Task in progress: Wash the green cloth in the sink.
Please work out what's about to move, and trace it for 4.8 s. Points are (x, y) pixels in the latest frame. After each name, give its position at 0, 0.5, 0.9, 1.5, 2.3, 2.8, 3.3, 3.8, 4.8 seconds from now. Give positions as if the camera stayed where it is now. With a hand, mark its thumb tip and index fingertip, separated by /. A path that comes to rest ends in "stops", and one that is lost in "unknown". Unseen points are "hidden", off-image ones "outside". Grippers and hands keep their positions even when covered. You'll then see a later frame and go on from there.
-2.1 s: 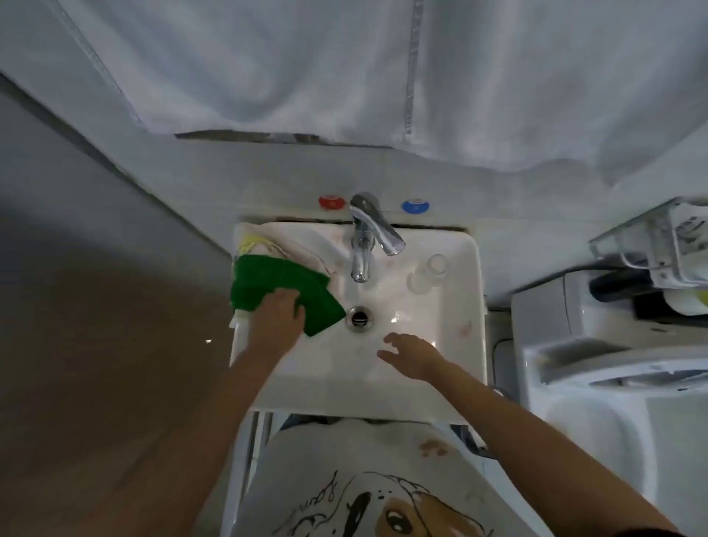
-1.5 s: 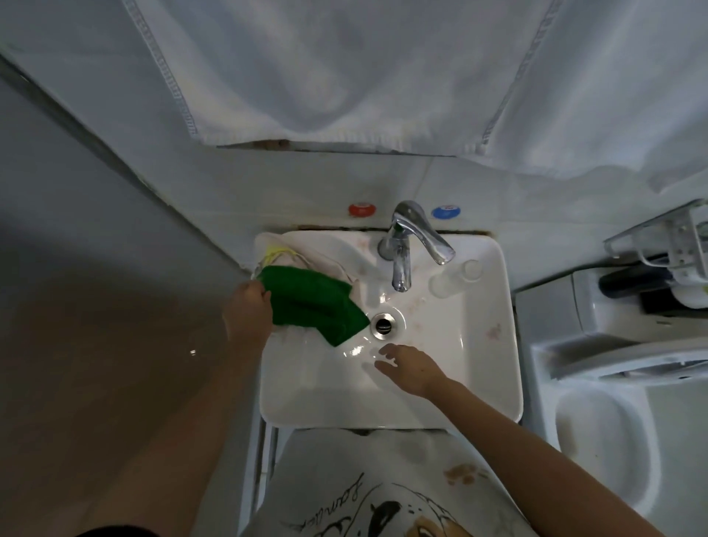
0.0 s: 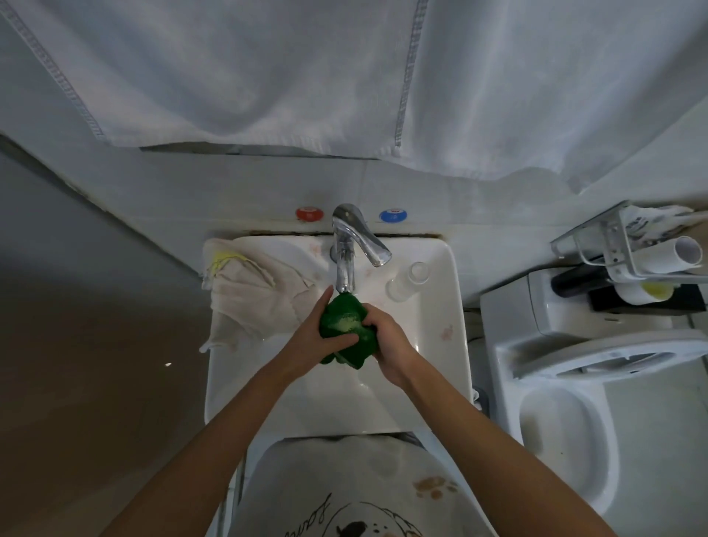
small clear plastic bottle: (408, 281) (408, 281) hidden hidden (419, 280) (427, 292) (384, 308) (375, 316) (379, 302)
left hand: (355, 337)/(334, 286) (343, 329)/(331, 303) (353, 320)/(341, 300) (353, 318)/(345, 306) (345, 332)/(326, 317) (348, 331)/(330, 313) (356, 317)/(338, 286) (358, 325)/(347, 292) (355, 326)/(347, 300)
right hand: (360, 323)/(341, 315) (381, 285)/(381, 272) (377, 241)/(368, 241) (380, 259)/(375, 264) (402, 277)/(412, 271) (408, 290)/(417, 281) (355, 320)/(365, 274) (346, 327)/(351, 273) (352, 318)/(364, 266)

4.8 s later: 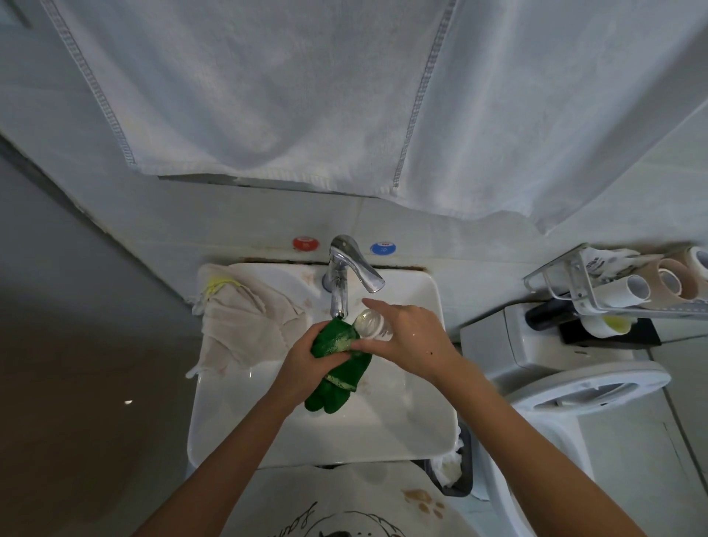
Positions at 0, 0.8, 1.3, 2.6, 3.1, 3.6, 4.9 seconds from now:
green cloth: (340, 362) (334, 355) (340, 351) (335, 350) (339, 348) (339, 335) (351, 311)
small clear plastic bottle: (374, 326) (403, 298) (407, 301) stops
left hand: (349, 349)/(342, 324) (336, 357)/(327, 328) (339, 354)/(333, 324) (308, 341)/(313, 330) (299, 340)/(298, 339) (327, 313)/(332, 330) (351, 309)/(360, 329)
right hand: (348, 340)/(359, 292) (383, 300)/(396, 290) (390, 309)/(406, 290) (339, 367)/(340, 330) (364, 322)/(353, 345) (337, 314)/(345, 326) (354, 312)/(352, 319)

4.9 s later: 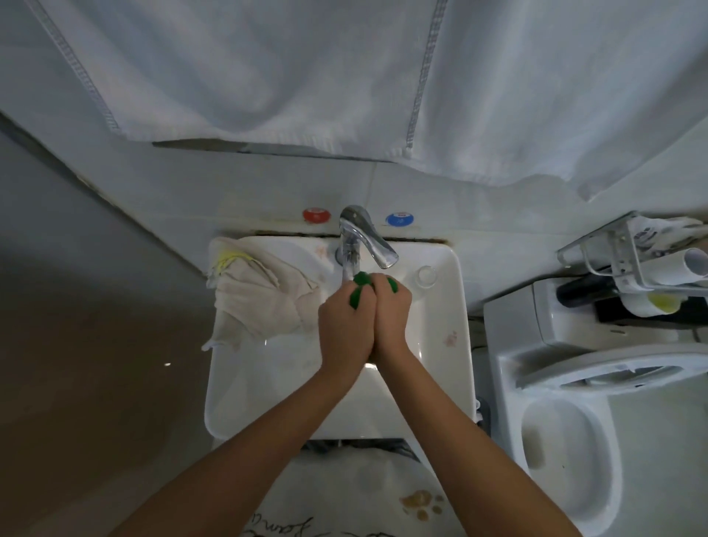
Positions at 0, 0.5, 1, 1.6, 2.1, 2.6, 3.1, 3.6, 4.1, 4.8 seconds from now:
green cloth: (361, 288) (358, 309) (349, 292) (362, 294) (363, 312) (349, 316) (371, 344) (350, 337) (366, 363) (364, 358)
left hand: (360, 287)/(369, 308) (346, 277)/(351, 293) (328, 264)/(322, 277) (343, 262)/(348, 277) (357, 256)/(363, 281) (335, 236)/(346, 264) (358, 268)/(371, 299) (340, 249)/(348, 282) (364, 274)/(372, 307) (363, 255)/(373, 288)
right hand: (365, 289)/(363, 297) (358, 296)/(361, 305) (366, 288)/(363, 281) (373, 258)/(367, 275) (366, 271)/(357, 295) (353, 271)/(351, 294) (369, 255)/(363, 273) (354, 275)/(350, 297) (371, 260)/(362, 277) (367, 264)/(358, 282)

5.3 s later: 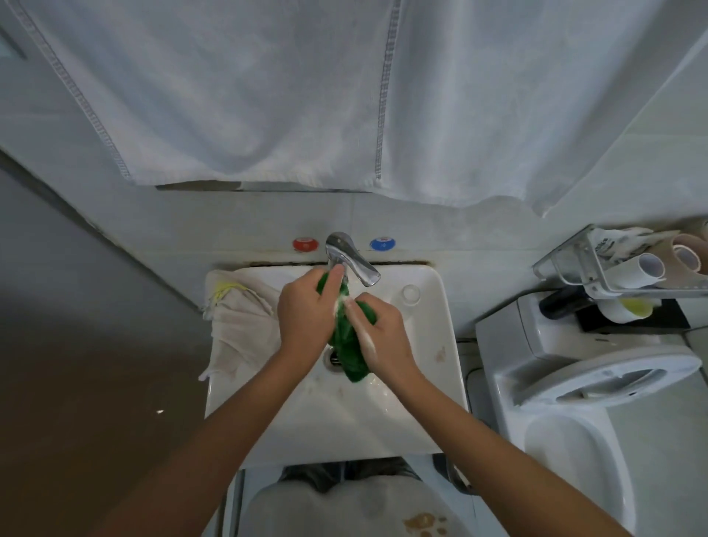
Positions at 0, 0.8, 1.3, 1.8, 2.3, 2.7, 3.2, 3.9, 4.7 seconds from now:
green cloth: (346, 332) (340, 314) (351, 304) (350, 330) (345, 319) (336, 314) (366, 315) (358, 310) (337, 317)
left hand: (337, 264)/(335, 295) (305, 293)/(291, 302) (355, 289)/(363, 303) (332, 260)/(343, 286) (339, 259)/(349, 285) (323, 253)/(334, 278) (352, 268)/(364, 296) (348, 253)/(357, 279) (316, 251)/(327, 280)
right hand: (346, 299)/(347, 322) (378, 321)/(385, 313) (358, 268)/(347, 285) (347, 287)/(345, 300) (346, 278)/(337, 291) (342, 285)/(336, 295) (354, 265)/(357, 277) (351, 262)/(348, 273) (338, 283)/(335, 301)

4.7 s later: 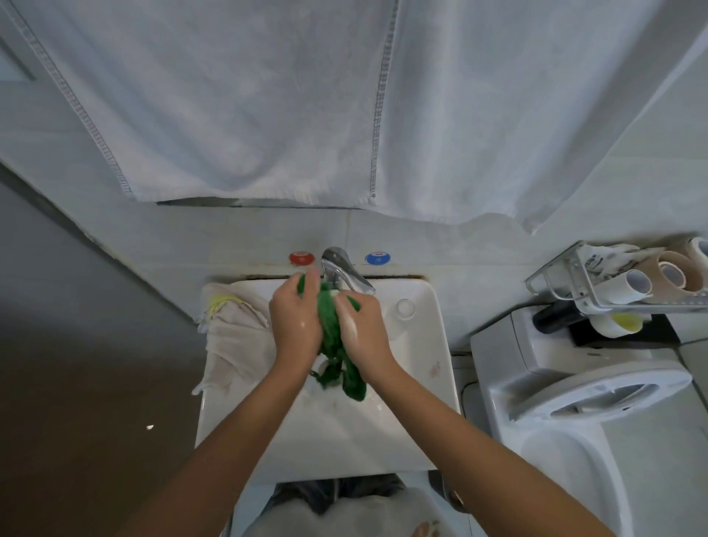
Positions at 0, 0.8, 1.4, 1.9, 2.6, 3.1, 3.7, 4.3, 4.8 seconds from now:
green cloth: (332, 332) (347, 328) (336, 339) (334, 327) (346, 319) (326, 321) (330, 308) stops
left hand: (312, 267)/(322, 295) (336, 289)/(345, 318) (321, 289)/(312, 310) (312, 338)/(314, 319) (343, 312)/(341, 302) (311, 277)/(319, 303) (311, 278)/(321, 298) (319, 285)/(327, 305) (315, 290)/(323, 314)
right hand: (333, 299)/(330, 316) (344, 292)/(338, 308) (343, 296)/(352, 322) (357, 320)/(358, 322) (357, 272)/(355, 310) (329, 299)/(328, 308) (333, 291)/(328, 300) (339, 283)/(336, 294) (335, 285)/(332, 296)

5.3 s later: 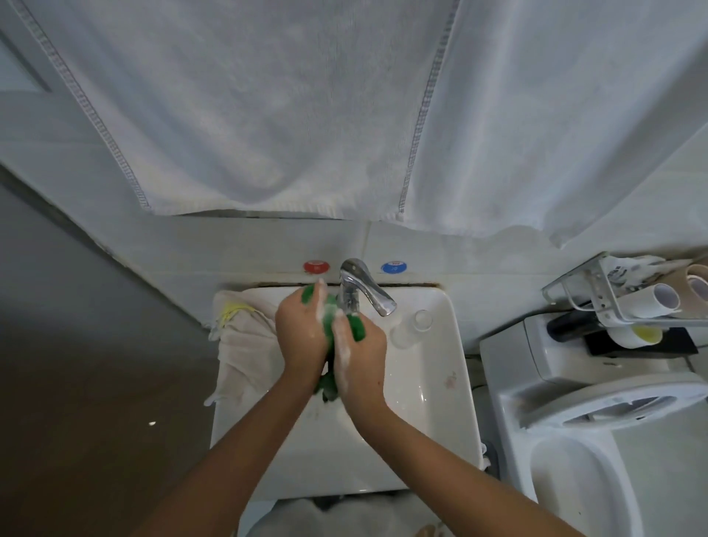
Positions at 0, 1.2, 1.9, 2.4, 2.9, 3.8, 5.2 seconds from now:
green cloth: (330, 335) (375, 332) (354, 335) (362, 340) (353, 330) (374, 333) (342, 346)
left hand: (317, 285)/(325, 311) (366, 312)/(374, 337) (325, 315)/(334, 307) (318, 326)/(351, 299) (328, 347)/(311, 341) (360, 296)/(367, 331) (324, 273)/(331, 308)
right hand: (336, 316)/(335, 339) (379, 307)/(370, 320) (371, 351)/(367, 340) (384, 368)/(391, 368) (376, 330)/(381, 325) (366, 286)/(370, 302) (342, 301)/(336, 324)

